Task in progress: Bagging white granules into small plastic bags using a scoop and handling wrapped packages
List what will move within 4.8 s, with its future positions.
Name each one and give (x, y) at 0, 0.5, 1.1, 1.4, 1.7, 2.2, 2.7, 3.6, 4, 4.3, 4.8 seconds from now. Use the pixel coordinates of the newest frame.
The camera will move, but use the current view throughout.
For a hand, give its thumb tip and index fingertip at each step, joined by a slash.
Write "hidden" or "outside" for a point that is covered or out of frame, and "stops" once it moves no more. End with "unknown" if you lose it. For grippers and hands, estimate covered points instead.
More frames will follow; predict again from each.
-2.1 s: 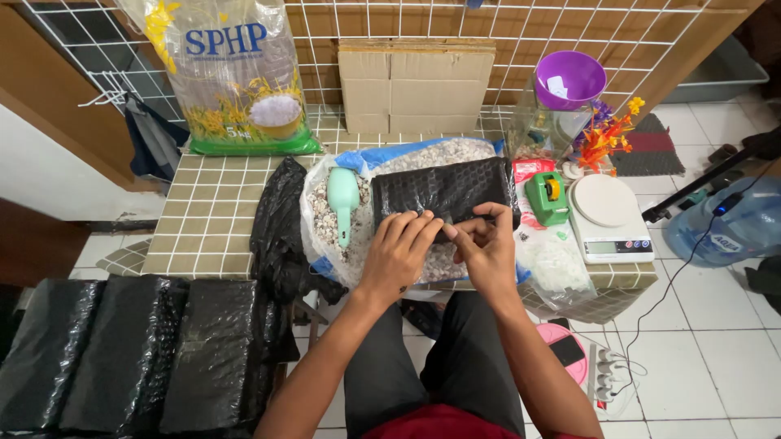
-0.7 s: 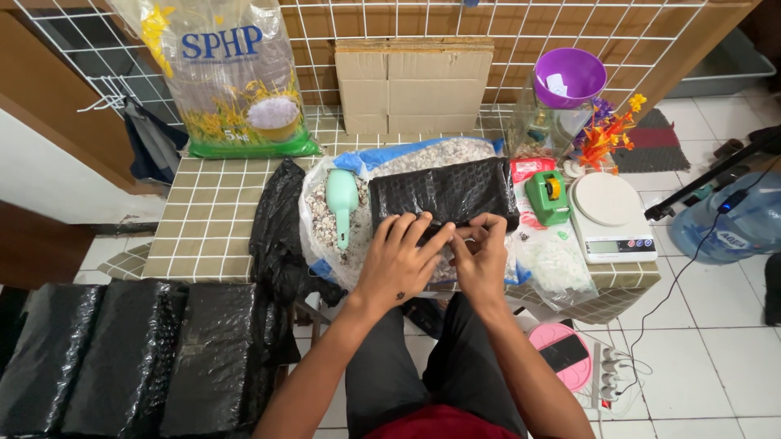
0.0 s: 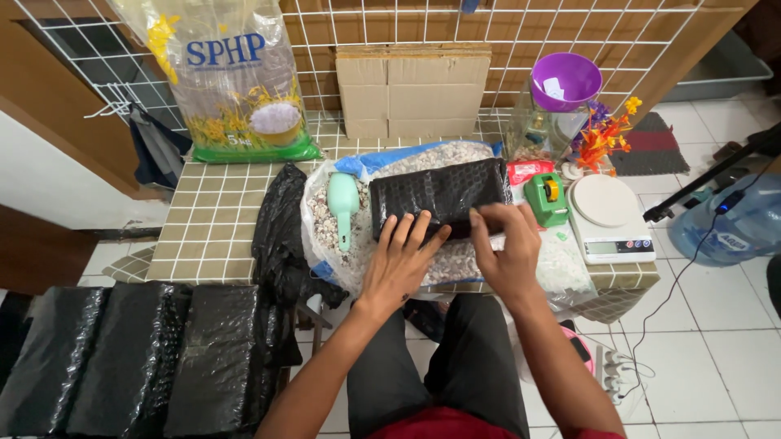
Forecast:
black plastic-wrapped package: (439, 198) (437, 198) (439, 199) (438, 201) (442, 203) (449, 204) (448, 210) (414, 254) (270, 377) outside outside
left hand: (428, 255)/(448, 225) (432, 255)/(450, 230) (432, 257)/(450, 232) (426, 254)/(435, 226) (396, 216)/(381, 195) (391, 212)/(373, 210) (392, 227)/(378, 214) (350, 330)/(319, 276) outside outside outside
right hand: (471, 212)/(478, 209) (443, 204)/(453, 185) (449, 204)/(457, 187) (490, 195)/(481, 178) (504, 191)/(497, 174) (506, 200)/(527, 169) (508, 204)/(516, 192) (485, 267)/(469, 212) (355, 359)/(304, 282) outside/(183, 407) outside/(239, 438)

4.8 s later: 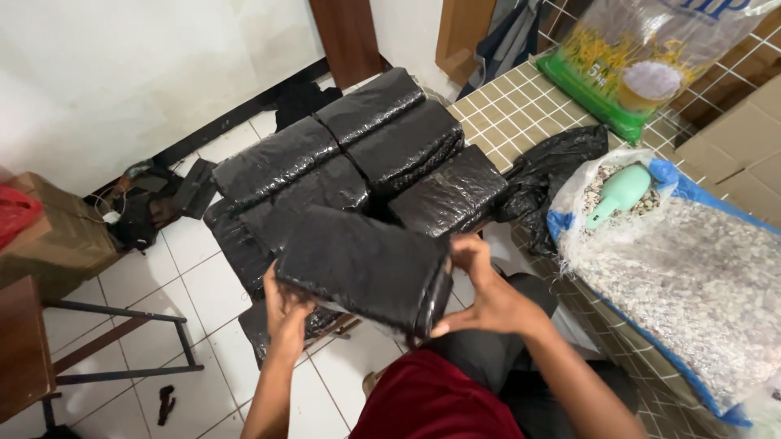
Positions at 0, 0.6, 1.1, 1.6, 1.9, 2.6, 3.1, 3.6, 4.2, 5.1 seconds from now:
black plastic-wrapped package: (364, 271) (354, 308) (353, 286) (358, 264) (351, 262) stops
left hand: (310, 307)/(280, 259) (326, 292)/(332, 278) (317, 259)/(335, 252) (347, 245)/(347, 224) (237, 197)/(213, 184) (247, 180)/(224, 176) (242, 181)/(225, 178) (225, 196)/(207, 193) (419, 140)/(421, 126) (746, 411)/(771, 405)
right hand: (435, 333)/(450, 249) (386, 392)/(381, 336) (372, 350)/(366, 319) (361, 326)/(355, 304) (361, 324)/(354, 302) (364, 315)/(357, 294) (367, 311)/(361, 291) (377, 311)/(371, 298) (503, 295)/(501, 289) outside

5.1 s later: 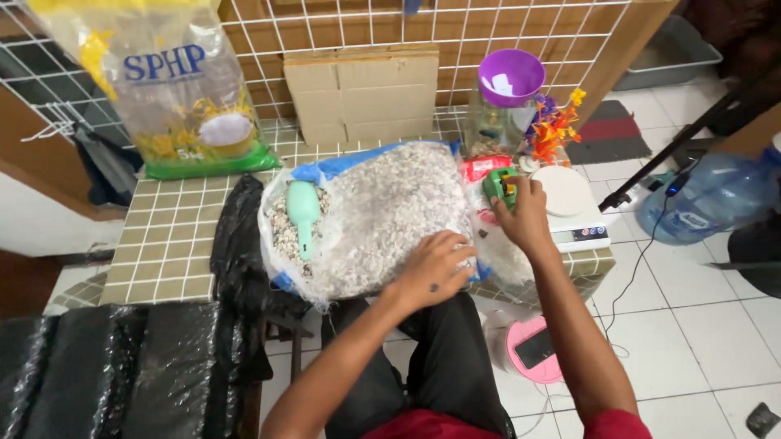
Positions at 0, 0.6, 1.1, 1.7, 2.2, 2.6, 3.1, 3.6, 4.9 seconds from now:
small clear plastic bag: (506, 259) (506, 259) (506, 259) (526, 261) (561, 260) (564, 248) (566, 269) (512, 244) (402, 211)
left hand: (472, 273)/(475, 254) (505, 267)/(503, 257) (508, 265)/(504, 257) (504, 271)/(520, 262) (507, 277)/(517, 256) (518, 293)/(521, 266) (535, 292)/(515, 245) (449, 255)/(452, 253) (417, 257)/(396, 277)
right hand: (496, 200)/(509, 182) (504, 209)/(518, 185) (538, 281)/(533, 260) (539, 266)/(541, 265) (623, 254)/(610, 258) (622, 244)/(615, 241) (652, 269)/(643, 264) (608, 214)/(605, 205) (439, 253)/(431, 245)

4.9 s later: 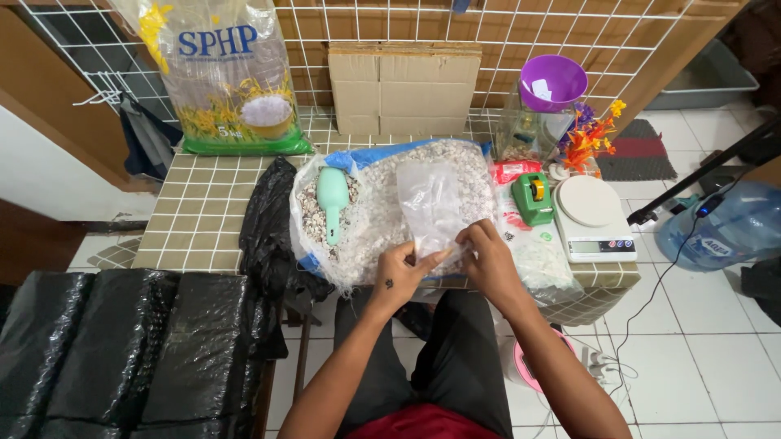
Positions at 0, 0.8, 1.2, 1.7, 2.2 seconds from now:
left hand: (446, 253)/(423, 271) (434, 253)/(433, 243) (412, 243)/(412, 235) (412, 229)/(411, 225) (408, 238)/(410, 224)
right hand: (466, 252)/(459, 243) (474, 239)/(470, 231) (464, 250)/(461, 235) stops

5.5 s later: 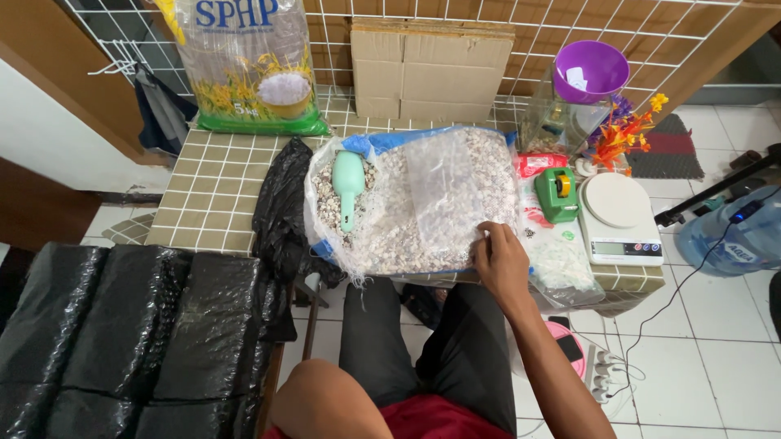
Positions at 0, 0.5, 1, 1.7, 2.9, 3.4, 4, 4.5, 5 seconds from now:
small clear plastic bag: (444, 191) (445, 193) (441, 189) (457, 192) (443, 198) (459, 206) (469, 198) (467, 190) (457, 188)
right hand: (483, 240)/(480, 229) (484, 241)/(480, 229) (485, 240)/(483, 228) (480, 227)/(490, 228) (475, 232)/(480, 228) (486, 225)/(480, 235) (477, 228)/(491, 216) (479, 231)/(486, 226) (487, 227)/(486, 211)

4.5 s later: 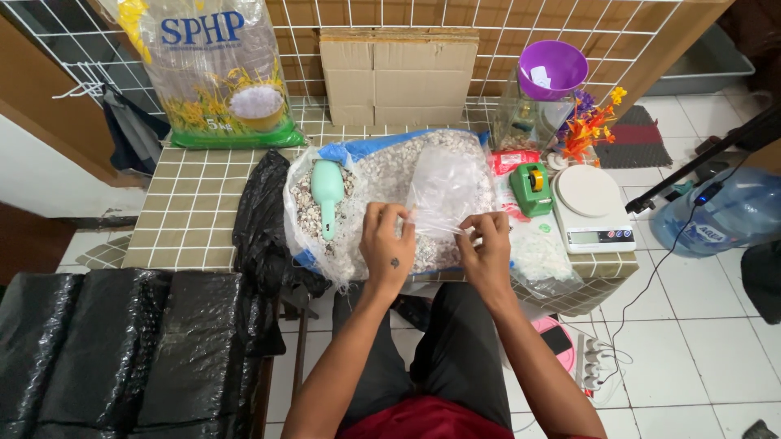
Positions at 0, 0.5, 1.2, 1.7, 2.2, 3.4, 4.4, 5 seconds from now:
small clear plastic bag: (444, 193) (435, 191) (434, 194) (434, 198) (432, 194) (432, 197) (430, 199) (423, 207)
left hand: (408, 220)/(404, 221) (411, 227)/(411, 210) (409, 228)/(412, 217) (411, 225)/(411, 221) (413, 229)/(411, 209) (413, 228)/(415, 219) (410, 236)/(412, 218) (403, 230)/(403, 220)
right hand: (459, 232)/(465, 227) (467, 227)/(464, 212) (467, 226)/(464, 216) (465, 226)/(477, 218) (465, 230)/(463, 206) (465, 226)/(468, 220) (464, 231)/(463, 220) (458, 227)/(462, 221)

